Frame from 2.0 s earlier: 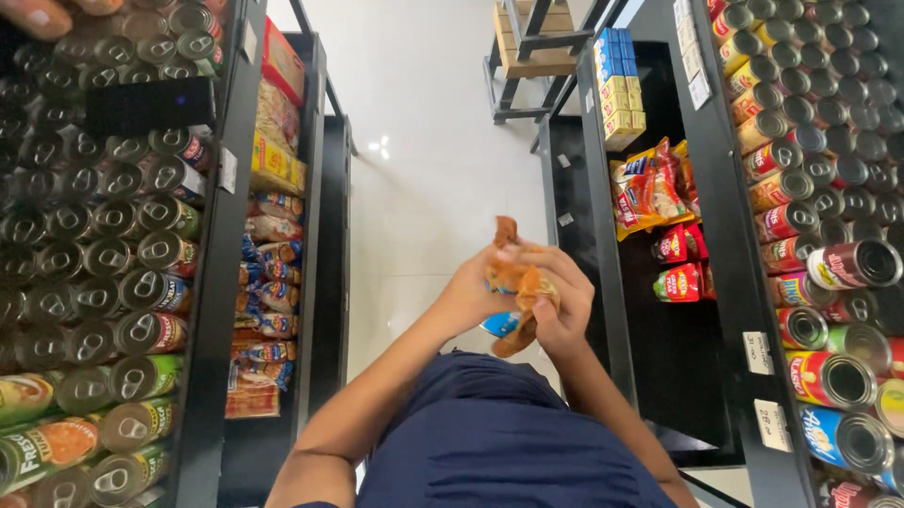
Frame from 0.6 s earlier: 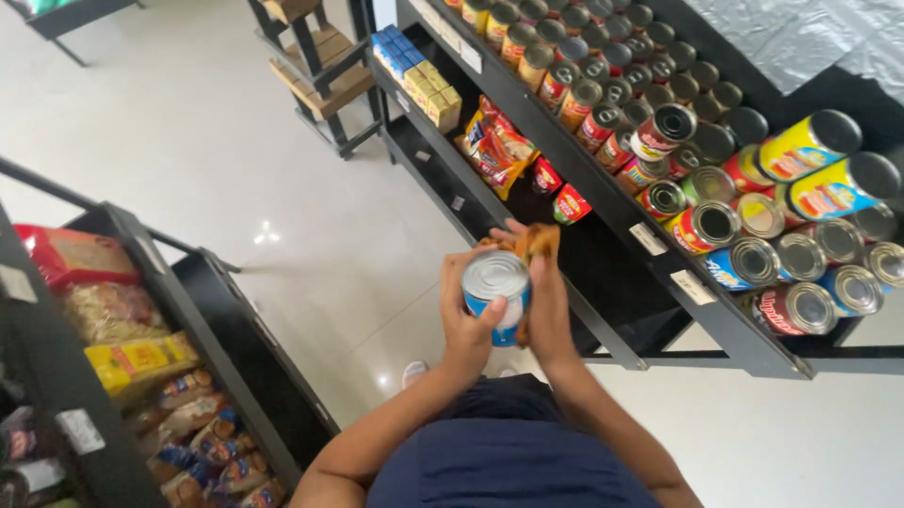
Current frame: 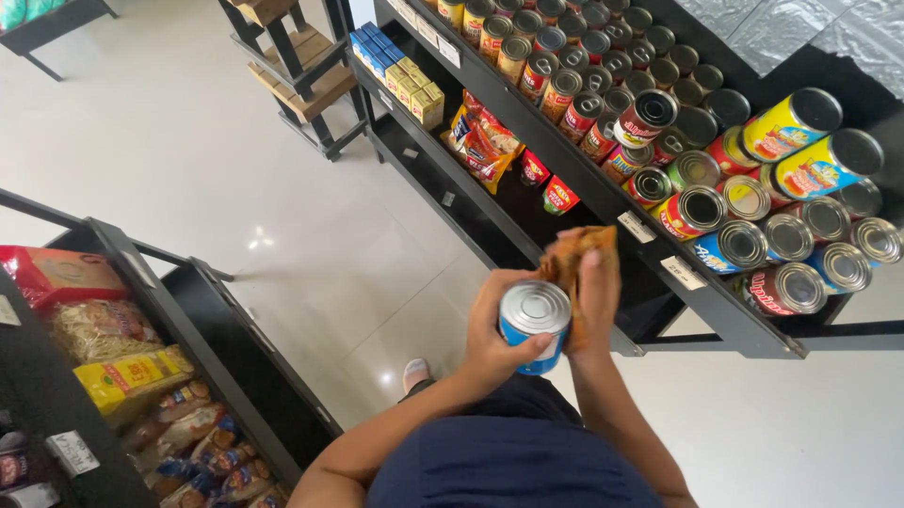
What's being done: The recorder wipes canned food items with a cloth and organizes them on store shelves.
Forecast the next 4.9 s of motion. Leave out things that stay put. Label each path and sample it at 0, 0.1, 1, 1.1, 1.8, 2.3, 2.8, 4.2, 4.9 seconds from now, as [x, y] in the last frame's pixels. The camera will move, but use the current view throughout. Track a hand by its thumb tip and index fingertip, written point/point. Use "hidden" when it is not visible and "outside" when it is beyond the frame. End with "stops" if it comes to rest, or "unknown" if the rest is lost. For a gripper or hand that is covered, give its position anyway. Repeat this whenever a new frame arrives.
orange cloth: [579, 261] [554, 271] [685, 328] [679, 316] [710, 337] [723, 331] [776, 331] hidden [561, 164]
blue and yellow can: [534, 326] [512, 308] [634, 345] [657, 349] [724, 285] [747, 258] [808, 245] [882, 182] [896, 163]
left hand: [545, 331]/[530, 278] [527, 314]/[515, 257] [653, 351]/[644, 310] [668, 361]/[669, 304] [717, 227]/[772, 285] [758, 227]/[759, 219] [807, 186]/[805, 202] [820, 196]/[859, 148] [547, 155]/[550, 133]
right hand: [595, 253]/[565, 251] [564, 288]/[532, 260] [704, 319]/[673, 312] [701, 327]/[670, 303] [695, 324]/[685, 318] [750, 281]/[750, 269] [762, 258]/[846, 237] [823, 210]/outside [588, 152]/[575, 136]

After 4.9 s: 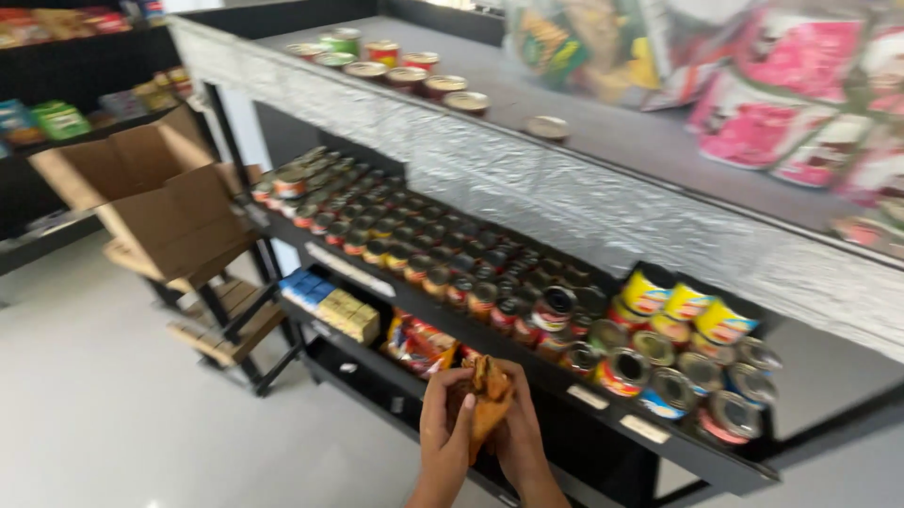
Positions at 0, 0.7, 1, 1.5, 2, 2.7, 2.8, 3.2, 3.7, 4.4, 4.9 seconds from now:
orange cloth: [487, 398] [364, 166] [309, 70] outside outside outside [232, 29] [258, 170] [248, 431] outside outside
green can: [340, 42] [340, 42] [340, 42] [340, 42] hidden hidden hidden hidden [263, 496] outside outside
left hand: [472, 394]/[469, 374] [299, 211]/[300, 200] [265, 102]/[263, 88] outside outside [256, 34]/outside [231, 69]/outside [256, 236]/[247, 141] outside/[295, 443] outside outside
right hand: [506, 382]/[490, 366] [372, 186]/[357, 169] [312, 91]/[302, 65] outside [350, 21]/[372, 6] [234, 13]/outside [229, 61]/[213, 30] [237, 204]/[251, 158] [248, 413]/[285, 423] outside outside

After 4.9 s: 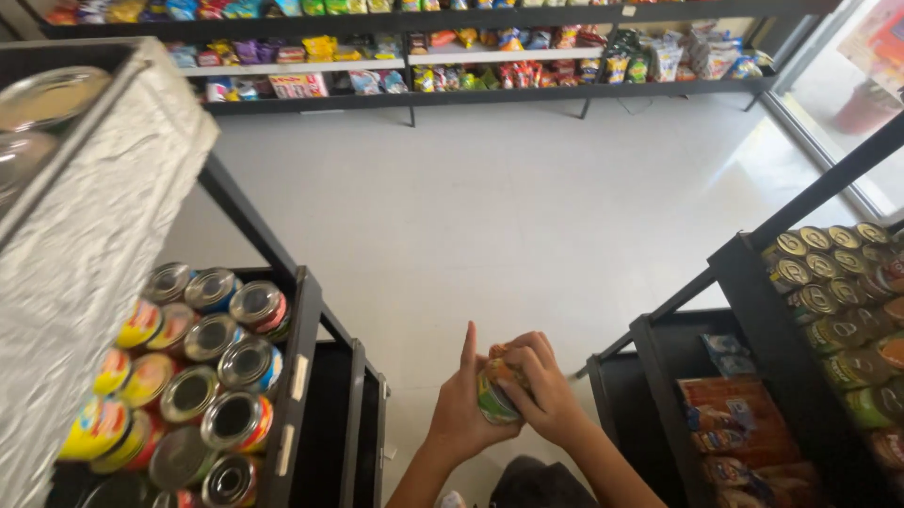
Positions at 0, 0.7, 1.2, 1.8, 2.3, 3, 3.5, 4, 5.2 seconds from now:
orange cloth: [501, 375] [464, 215] [442, 143] [402, 94] [444, 109] [441, 151] [384, 211] [257, 363] [40, 483]
green can: [496, 395] [435, 204] [435, 162] [407, 114] [419, 99] [424, 174] [372, 219] [203, 399] outside
left hand: [524, 418]/[467, 322] [449, 217]/[428, 167] [442, 153]/[445, 161] [405, 108]/[419, 116] [408, 75]/[440, 92] [428, 153]/[431, 158] [404, 213]/[344, 197] [214, 378]/[165, 393] outside
right hand: [501, 380]/[506, 365] [466, 206]/[456, 202] [426, 150]/[452, 122] [390, 110]/[400, 80] [435, 111]/[443, 98] [432, 139]/[425, 132] [362, 200]/[342, 230] [274, 346]/[235, 335] outside

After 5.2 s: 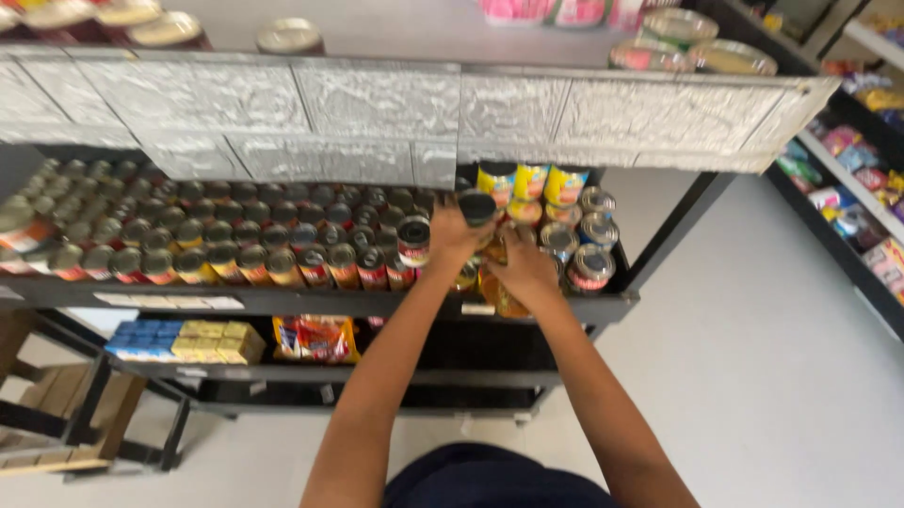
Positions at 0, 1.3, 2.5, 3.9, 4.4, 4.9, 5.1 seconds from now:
orange cloth: [497, 282] [489, 315] outside outside [200, 1] outside outside
maroon can: hidden outside outside [189, 57] [203, 59] [181, 53] [178, 55]
maroon can: [127, 18] [127, 18] [127, 18] outside [177, 22] [162, 1] [175, 10]
maroon can: [167, 32] [167, 32] [167, 32] [167, 32] [183, 38] [198, 44] [211, 51]
left hand: [500, 221]/[470, 202] [484, 346]/[462, 327] outside [178, 67]/[187, 45] [187, 75]/[195, 36] [155, 38]/[177, 19] [161, 60]/[180, 39]
right hand: [485, 260]/[500, 231] [506, 311]/[519, 283] outside [210, 35]/outside [212, 65]/outside [194, 37]/outside [206, 44]/outside

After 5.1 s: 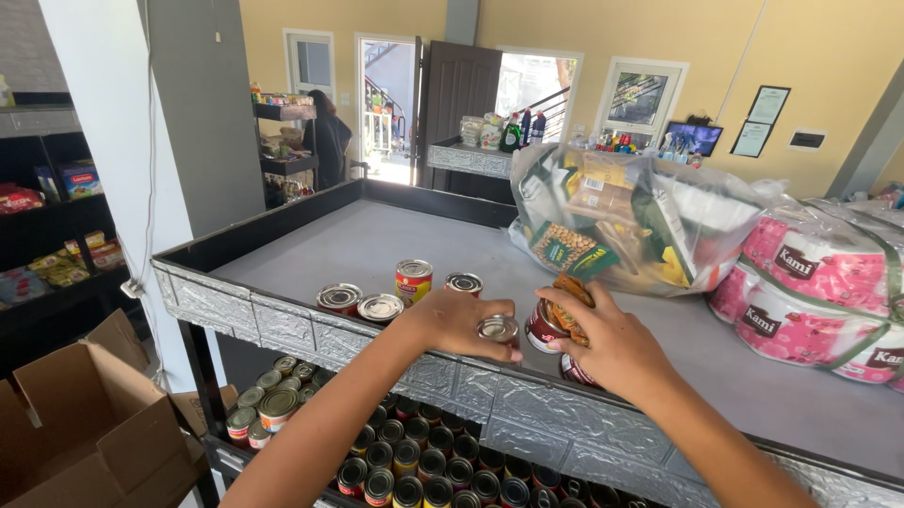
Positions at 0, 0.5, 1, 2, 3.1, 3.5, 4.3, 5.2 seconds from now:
orange cloth: [571, 305] [566, 311] [667, 292] outside outside outside outside outside
maroon can: [496, 333] [502, 334] [507, 303] outside [470, 489] stops
maroon can: hidden hidden hidden outside [438, 473] stops
maroon can: [547, 326] [545, 335] [602, 284] outside outside [569, 488] outside outside
maroon can: [576, 370] [569, 373] [580, 331] outside [513, 506] [516, 497] stops
left hand: [517, 360]/[507, 324] [516, 365]/[508, 331] [528, 337]/[496, 264] [448, 500]/[444, 489] outside/[518, 502] outside/[602, 499] outside outside
right hand: [554, 349]/[538, 289] [552, 356]/[534, 295] [594, 326]/[623, 289] outside outside outside outside outside

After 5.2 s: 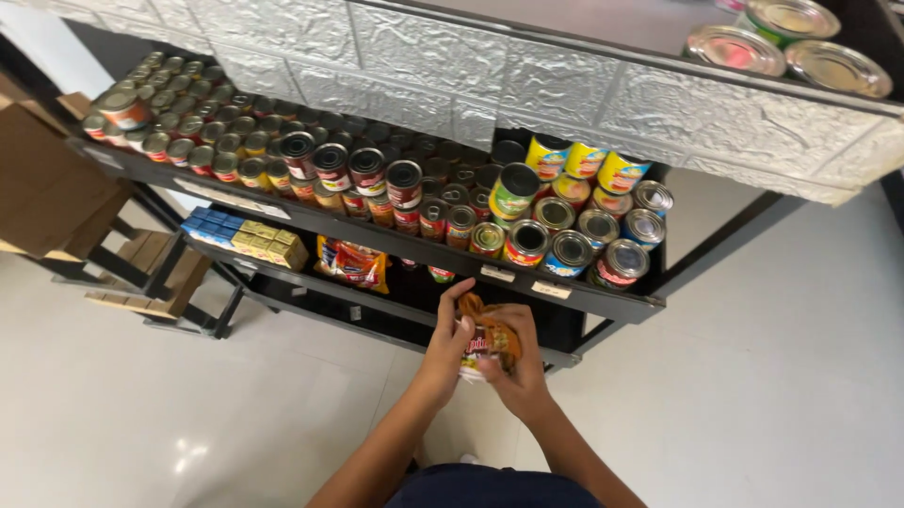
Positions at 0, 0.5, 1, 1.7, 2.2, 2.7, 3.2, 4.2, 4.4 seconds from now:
orange cloth: [490, 332] [412, 321] [407, 322] [482, 364] [552, 327] [562, 351] [598, 275] [528, 254] [514, 249]
maroon can: [477, 353] [433, 357] [411, 298] [481, 290] [509, 281] [536, 298] [593, 204] [587, 163] [583, 164]
left hand: [471, 316]/[466, 281] [433, 327]/[411, 282] [394, 288]/[421, 295] [498, 288]/[473, 259] [485, 248]/[496, 242] [533, 288]/[514, 257] [519, 208]/[504, 196] [532, 230]/[508, 199] [508, 241]/[507, 231]
right hand: [475, 356]/[491, 317] [437, 308]/[424, 298] [437, 349]/[431, 319] [494, 321]/[502, 300] [582, 290]/[561, 293] [564, 305]/[576, 284] [581, 213]/[602, 191] [560, 186]/[567, 176] [544, 216]/[538, 217]

